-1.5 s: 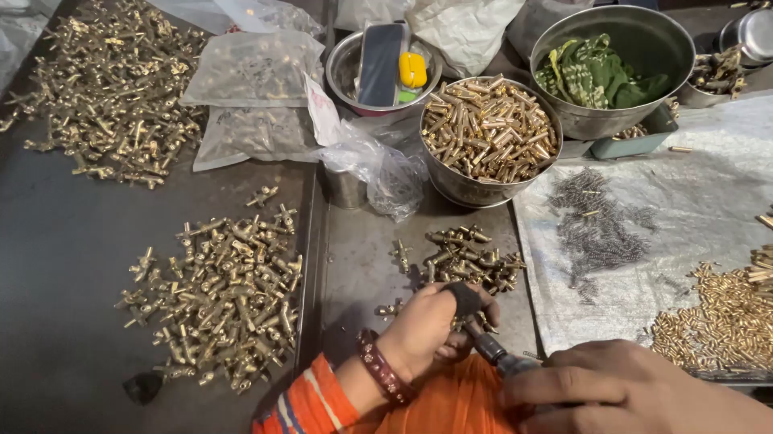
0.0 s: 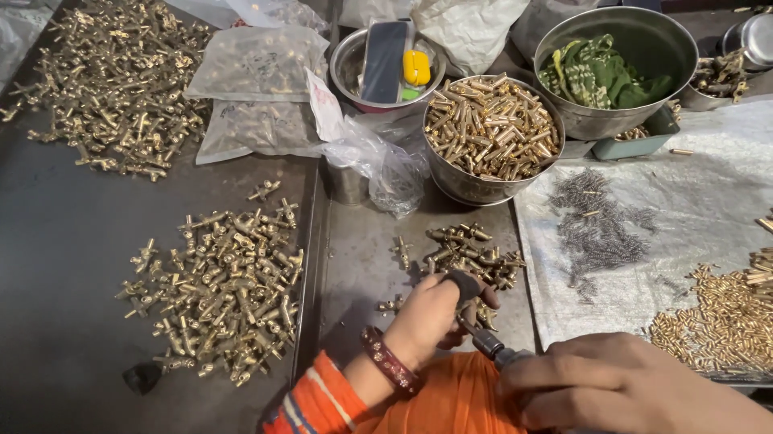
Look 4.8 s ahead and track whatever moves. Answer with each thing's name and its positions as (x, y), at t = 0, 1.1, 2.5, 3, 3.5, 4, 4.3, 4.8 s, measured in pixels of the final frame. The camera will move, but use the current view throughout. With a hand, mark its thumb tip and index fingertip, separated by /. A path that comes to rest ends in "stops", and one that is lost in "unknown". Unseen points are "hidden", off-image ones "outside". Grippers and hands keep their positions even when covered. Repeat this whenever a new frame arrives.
gray electric screwdriver: (556, 392) (615, 375) (635, 377) (641, 366) (644, 364) (645, 360) (644, 374) (606, 405)
brass valve fitting: (464, 311) (453, 283) (467, 297) (467, 295) (468, 292) (469, 296) (469, 296) (471, 302)
left hand: (469, 281)/(490, 302) (442, 268)/(463, 278) (460, 248)/(490, 269) (461, 261)/(490, 266) (459, 252)/(488, 266) (460, 255)/(490, 267) (463, 259)/(495, 270) (486, 266)/(505, 290)
right hand: outside/(539, 419) (558, 365)/(549, 334) (558, 380)/(576, 334) (573, 376)/(582, 325) (577, 375)/(596, 323) (591, 379)/(601, 318) (572, 384)/(596, 328) (589, 416)/(568, 398)

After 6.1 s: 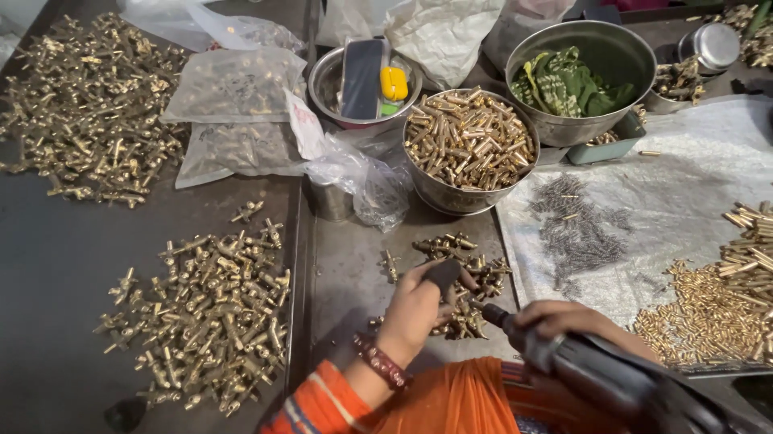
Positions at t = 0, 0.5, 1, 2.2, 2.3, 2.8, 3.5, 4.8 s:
gray electric screwdriver: (610, 374) (578, 365) (578, 345) (617, 391) (613, 396) (588, 410) (586, 382) (610, 381)
brass valve fitting: (447, 299) (540, 359) (521, 337) (452, 310) (452, 310) (457, 316) hidden hidden
brass valve fitting: (389, 264) (389, 264) (389, 264) (389, 264) (389, 264) (389, 264) (389, 264) (442, 312)
left hand: (452, 269)/(473, 284) (578, 417)/(589, 334) (549, 359)/(564, 309) (456, 275)/(493, 285) (459, 275)/(494, 286) (461, 281)/(491, 295) (360, 253)/(351, 251) (437, 272)/(457, 293)

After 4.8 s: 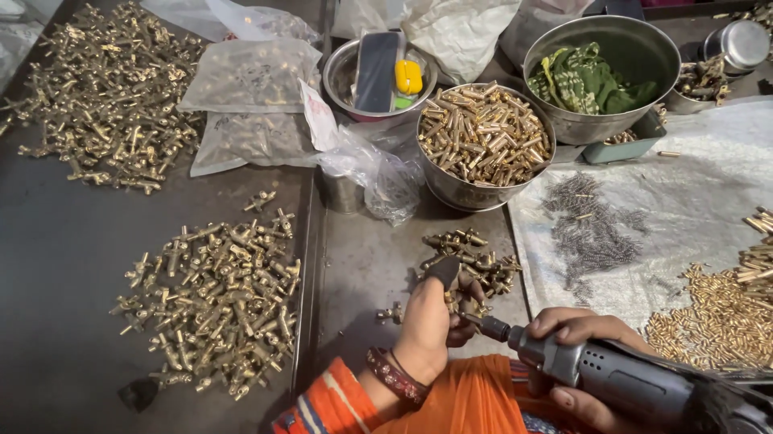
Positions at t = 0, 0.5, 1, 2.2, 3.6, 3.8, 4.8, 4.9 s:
gray electric screwdriver: (622, 377) (629, 372) (611, 303) stops
brass valve fitting: (454, 304) (447, 310) (459, 309) (509, 283) (496, 267) (513, 254) (514, 278) (515, 280)
left hand: (449, 266)/(468, 287) (440, 279)/(461, 290) (454, 286)/(473, 296) (513, 271)/(524, 273) (493, 256)/(509, 254) (514, 235)/(529, 251) (504, 254)/(532, 255) (505, 254)/(531, 257)
right hand: (553, 389)/(562, 339) (566, 378)/(575, 328) (605, 365)/(596, 360) (717, 203)/(712, 205) (696, 260)/(703, 261) (670, 249)/(674, 241) (533, 302)/(534, 281) (530, 304)/(532, 285)

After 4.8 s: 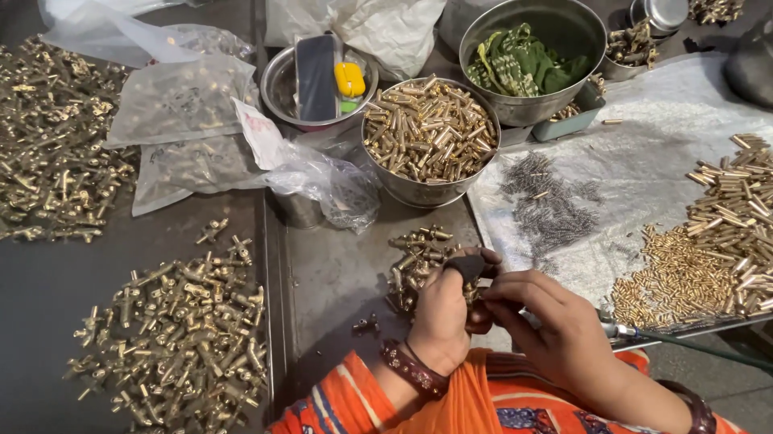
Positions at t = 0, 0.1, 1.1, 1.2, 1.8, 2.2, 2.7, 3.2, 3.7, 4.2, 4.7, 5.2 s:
gray electric screwdriver: (600, 325) (600, 325) (600, 325) (600, 325) (554, 315) (573, 305) (616, 306) (670, 328) (609, 361) (611, 358) (567, 405) (560, 410)
brass valve fitting: (472, 293) (473, 296) (484, 308) (472, 305) (497, 302) (511, 308) (526, 325) (432, 277) (447, 296) (444, 296) (454, 307) (454, 305)
left hand: (463, 263)/(489, 262) (463, 263)/(488, 263) (482, 273)/(508, 282) (472, 271)/(497, 287) (511, 317)/(511, 298) (527, 343)/(508, 309) (552, 366)/(537, 319) (441, 236)/(463, 256) (443, 261)/(472, 285) (435, 252)/(471, 283) (457, 274)/(480, 295) (448, 273)/(475, 290)
right hand: (495, 312)/(493, 291) (493, 313)/(492, 295) (511, 317)/(511, 302) (539, 306)/(539, 291) (566, 332)/(556, 294) (605, 312)/(579, 269) (611, 334)/(554, 252) (623, 360)/(633, 286) (543, 369)/(559, 317) (544, 371)/(562, 325) (547, 400)/(530, 392) (540, 408)/(518, 397)

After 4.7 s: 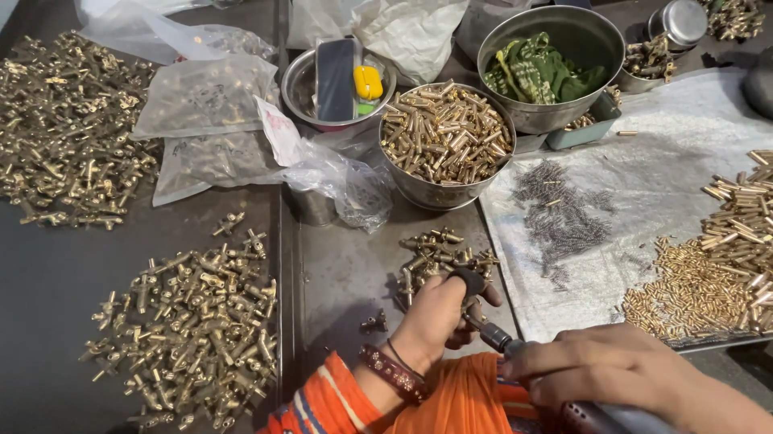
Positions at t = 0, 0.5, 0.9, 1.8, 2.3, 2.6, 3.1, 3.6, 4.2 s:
gray electric screwdriver: (586, 404) (580, 407) (577, 410) (598, 390) (581, 385) stops
left hand: (470, 278)/(492, 300) (461, 277)/(487, 295) (467, 277)/(491, 298) (398, 283)/(400, 262) (384, 294)/(401, 280) (385, 305)/(391, 289) (392, 315)/(387, 292) (382, 330)/(389, 307) (379, 301)/(363, 286)
right hand: (561, 404)/(543, 396) (553, 412)/(532, 399) (554, 419)/(539, 404) (558, 385)/(542, 352) (542, 383)/(528, 350) (538, 383)/(525, 349) stops

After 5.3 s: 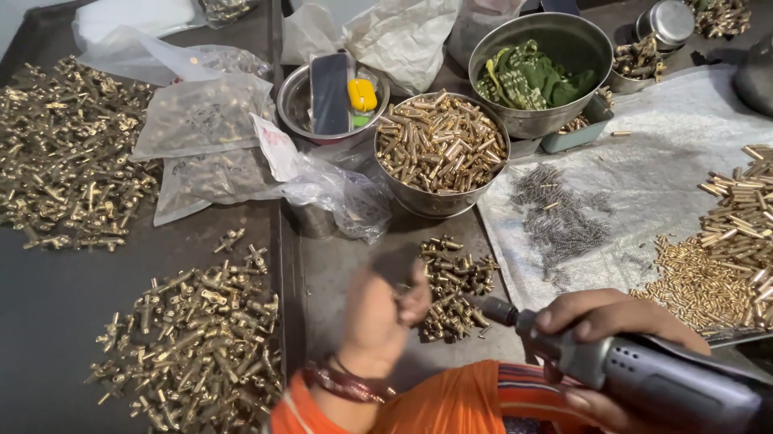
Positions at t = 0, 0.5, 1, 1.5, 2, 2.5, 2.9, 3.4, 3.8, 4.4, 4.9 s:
gray electric screwdriver: (640, 371) (612, 371) (611, 371) (619, 364) (620, 378) (602, 378) (579, 389) (579, 384) (591, 379) (620, 353) (624, 353)
brass valve fitting: (405, 293) (439, 314) (439, 313) (438, 312) (441, 315) (422, 309) hidden hidden hidden hidden hidden
brass valve fitting: hidden hidden hidden hidden hidden hidden hidden (415, 255) (378, 251) (447, 312) (443, 317)
left hand: (405, 261)/(415, 279) (437, 277)/(460, 303) (436, 273)/(462, 299) (433, 269)/(468, 293) (440, 273)/(468, 287) (402, 297)/(412, 306) (348, 271)/(347, 242) (398, 266)/(419, 239) (381, 256)/(388, 243) (443, 276)/(470, 300) (442, 276)/(475, 292)
right hand: (556, 386)/(576, 333) (540, 387)/(549, 336) (546, 387)/(554, 338) (552, 382)/(562, 330) (545, 394)/(558, 341) (537, 395)/(542, 342) (516, 403)/(520, 352) (517, 403)/(517, 354) (523, 391)/(529, 341) (557, 378)/(562, 319) (570, 382)/(570, 322)

